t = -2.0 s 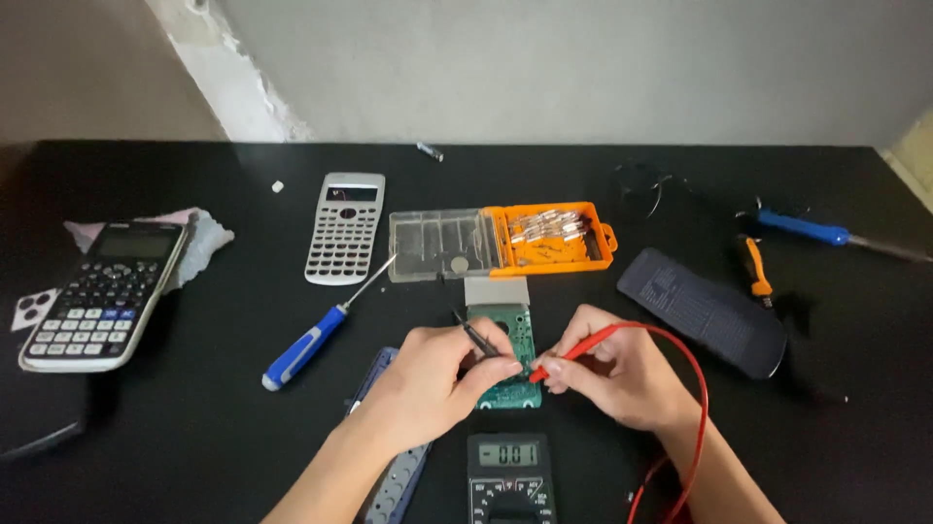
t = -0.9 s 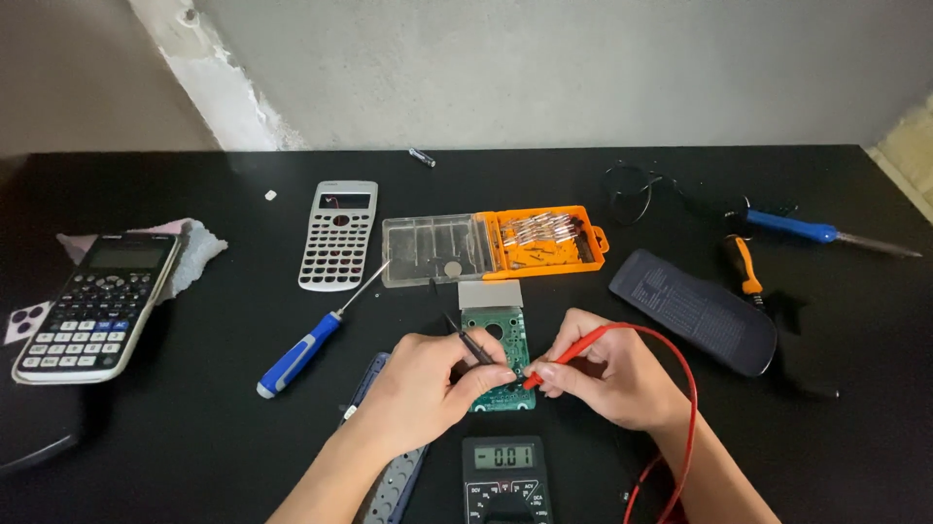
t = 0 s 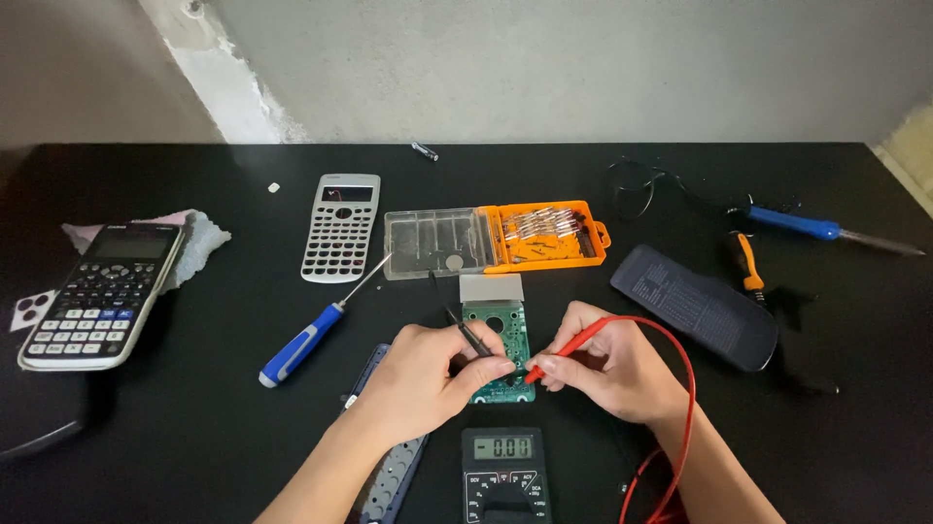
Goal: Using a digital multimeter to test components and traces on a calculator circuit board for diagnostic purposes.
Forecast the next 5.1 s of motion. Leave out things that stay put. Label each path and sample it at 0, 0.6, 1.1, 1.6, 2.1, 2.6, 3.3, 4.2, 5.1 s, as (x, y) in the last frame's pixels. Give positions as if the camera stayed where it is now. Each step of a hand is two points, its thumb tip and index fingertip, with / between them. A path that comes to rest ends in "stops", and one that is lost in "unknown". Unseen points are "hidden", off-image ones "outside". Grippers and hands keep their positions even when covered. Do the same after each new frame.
red multimeter probe: (567, 349) (572, 329) (557, 330) (557, 331) (541, 324) (543, 322) (544, 322) (538, 327) (537, 326)
black multimeter probe: (474, 339) (443, 313) (457, 323) (457, 324) (446, 315) (452, 315) (452, 314) (445, 308) (448, 307)
left hand: (508, 365)/(504, 364) (469, 316)/(473, 322) (489, 334)/(488, 344) (491, 338)/(489, 343) (479, 322)/(476, 332) (484, 325)/(482, 335) (484, 323)/(481, 331) (478, 316)/(474, 327) (477, 317)/(472, 327)
right hand: (541, 366)/(546, 365) (548, 338)/(549, 352) (530, 342)/(537, 344) (529, 343)/(541, 347) (515, 332)/(522, 332) (519, 331)/(524, 333) (518, 330)/(524, 335) (509, 335)/(517, 344) (509, 337)/(516, 342)

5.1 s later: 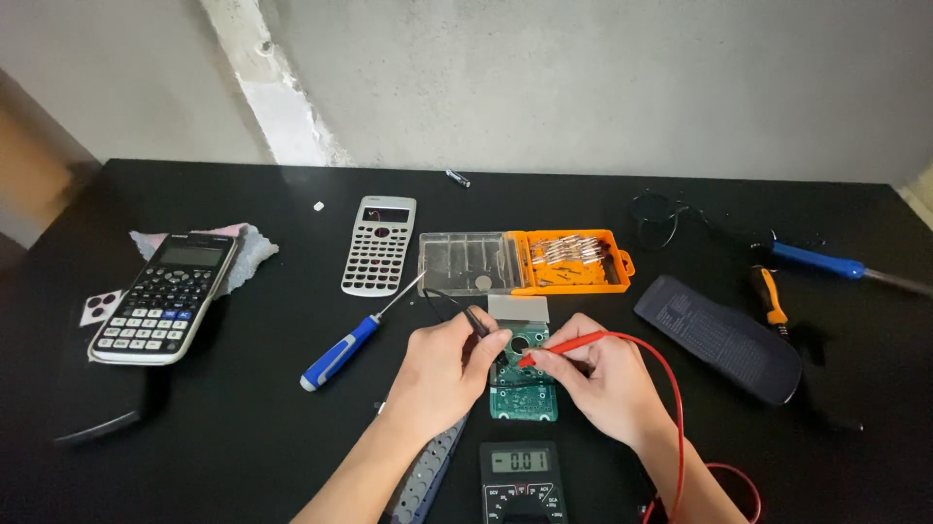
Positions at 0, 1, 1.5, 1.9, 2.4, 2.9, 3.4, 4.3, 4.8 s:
black multimeter probe: (478, 325) (465, 318) (465, 318) (442, 310) (446, 318) (447, 318) (440, 315) stops
left hand: (506, 335)/(500, 345) (494, 324)/(491, 330) (493, 324)/(489, 332) (476, 310)/(479, 320) (475, 317)/(480, 325) (473, 316)/(477, 324) (471, 313)/(475, 322) stops
right hand: (534, 357)/(540, 362) (535, 347)/(526, 346) (527, 348)/(524, 353) (548, 337)/(546, 330) (557, 341)/(540, 344) (554, 342)/(535, 349) (545, 343)/(532, 339) stops

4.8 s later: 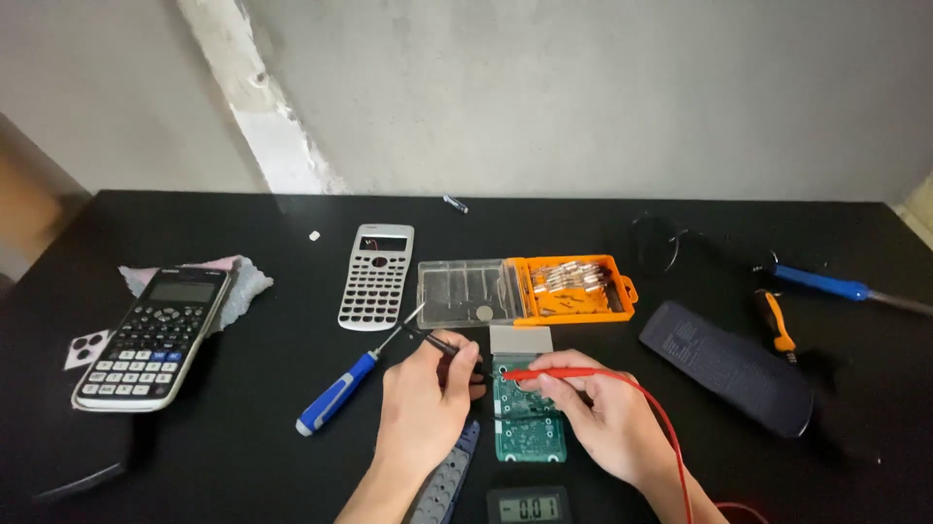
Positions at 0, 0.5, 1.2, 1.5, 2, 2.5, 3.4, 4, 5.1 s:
red multimeter probe: (550, 374) (549, 371) (559, 373) (560, 370) (560, 366) (560, 369) (583, 356) (606, 373) (608, 364)
black multimeter probe: (445, 346) (448, 345) (464, 356) (470, 355) (468, 352) (470, 357) (490, 387) (407, 386) hidden
green calculator circuit board with LCD: (526, 394) (526, 394) (526, 394) (526, 394) (526, 394) (526, 394) (526, 394) (526, 394) (571, 392)
left hand: (471, 345)/(478, 357) (476, 348)/(482, 359) (491, 362)/(494, 369) (493, 363)/(497, 371) (493, 362)/(496, 371) (494, 361)/(495, 368) (521, 392)/(523, 387) (422, 396)/(382, 440) (483, 441)/(466, 420)
right hand: (545, 377)/(529, 375) (544, 378)/(530, 373) (551, 374)/(534, 385) (551, 372)/(532, 385) (554, 373)/(541, 378) (553, 375)/(546, 374) (573, 352)/(568, 359) (589, 353)/(586, 354) (559, 411)/(592, 356)

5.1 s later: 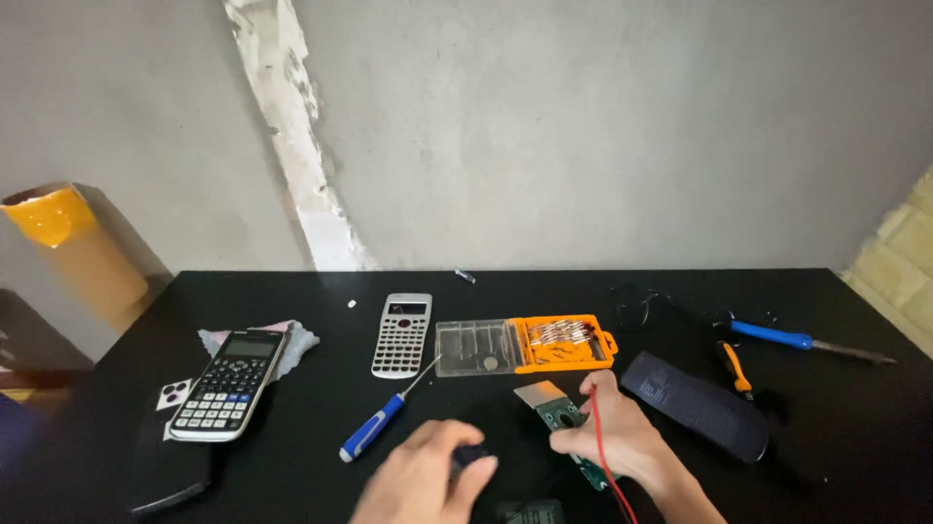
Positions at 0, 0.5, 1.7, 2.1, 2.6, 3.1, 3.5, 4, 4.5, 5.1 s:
red multimeter probe: (593, 400) (591, 376) (586, 403) stops
green calculator circuit board with LCD: (566, 426) (537, 399) (537, 461) (526, 461) (500, 480) (512, 463) (513, 503) (571, 464) (619, 495) (522, 499)
left hand: (493, 456)/(479, 445) (509, 390)/(495, 356) (478, 453)/(475, 391) (543, 522)/(510, 405) outside/(480, 404) (481, 462)/(486, 395) (494, 473)/(494, 403) outside/(559, 491) (522, 490)/(537, 474) (484, 450)/(484, 492)
right hand: (556, 441)/(582, 398) (541, 451)/(565, 391) (556, 455)/(546, 429) (532, 496)/(534, 470) outside/(505, 428) (514, 515)/(516, 437) (539, 468)/(529, 484) (581, 422)/(556, 431) (602, 457)/(575, 482) (558, 439)/(518, 440)

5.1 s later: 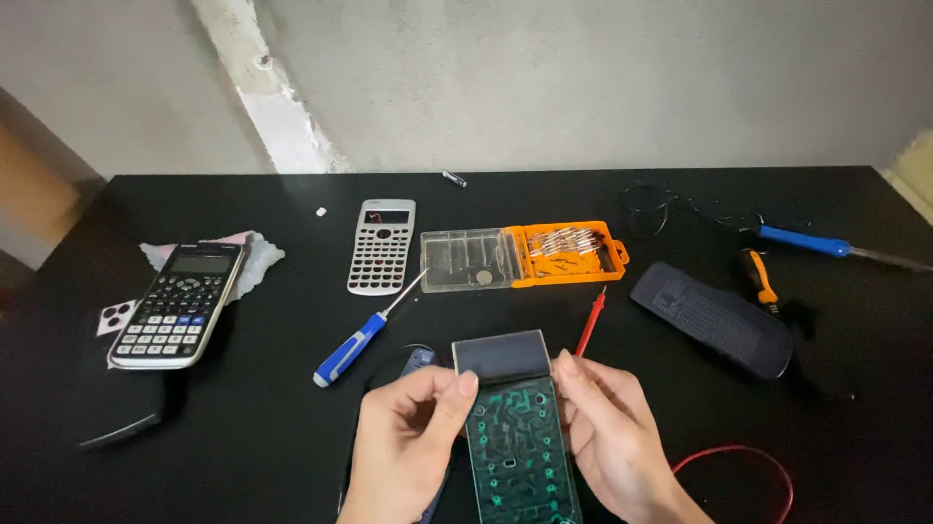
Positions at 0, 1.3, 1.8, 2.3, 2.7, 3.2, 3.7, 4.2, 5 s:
red multimeter probe: (590, 323) (590, 323) (590, 323) (590, 323) (590, 323) (590, 323) (590, 323) (590, 323) (613, 332)
black multimeter probe: (359, 424) (359, 424) (359, 424) (359, 424) (359, 424) (456, 403) (569, 379) (702, 352) (808, 366)
green calculator circuit board with LCD: (515, 432) (525, 410) (533, 452) (551, 437) (662, 388) (650, 388) stops
left hand: (471, 376)/(472, 421) (500, 425)/(517, 345) (499, 412)/(530, 367) (497, 405)/(520, 352) (521, 424)/(537, 392) (428, 460)/(462, 409) (535, 451)/(532, 437) (663, 446)/(635, 430) (727, 360)/(725, 350)
right hand: (558, 362)/(511, 362) (527, 420)/(520, 406) (534, 468)/(507, 405) (557, 427)/(536, 380) (654, 371)/(646, 364) (577, 410)/(552, 394) (573, 441)/(535, 362) (694, 359)/(675, 355) (772, 342)/(720, 327)

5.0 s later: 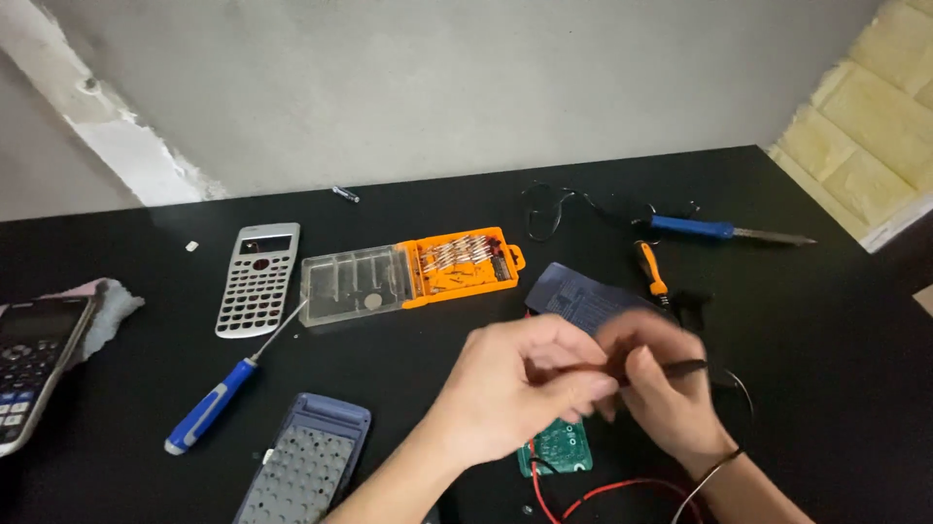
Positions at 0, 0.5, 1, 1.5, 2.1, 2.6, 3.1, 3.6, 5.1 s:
red multimeter probe: (495, 351) (508, 353) (501, 379) (498, 377) (494, 392) (495, 382) (493, 384) (493, 385) (483, 390)
black multimeter probe: (663, 371) (641, 365) (623, 373) (609, 375) (614, 403) (610, 397) (613, 398) (614, 394) outside
left hand: (596, 370)/(596, 359) (499, 378)/(508, 364) (517, 388)/(528, 389) (517, 357)/(515, 389) (522, 409)/(512, 401) (527, 400)/(519, 393) (527, 396)/(515, 392) (525, 397)/(513, 396) outside
right hand: (639, 346)/(602, 330) (583, 354)/(579, 377) (563, 366)/(577, 395) (556, 374)/(578, 404) (547, 425)/(574, 416) (570, 415)/(568, 406) (566, 415)/(568, 411) (567, 411)/(571, 407) outside

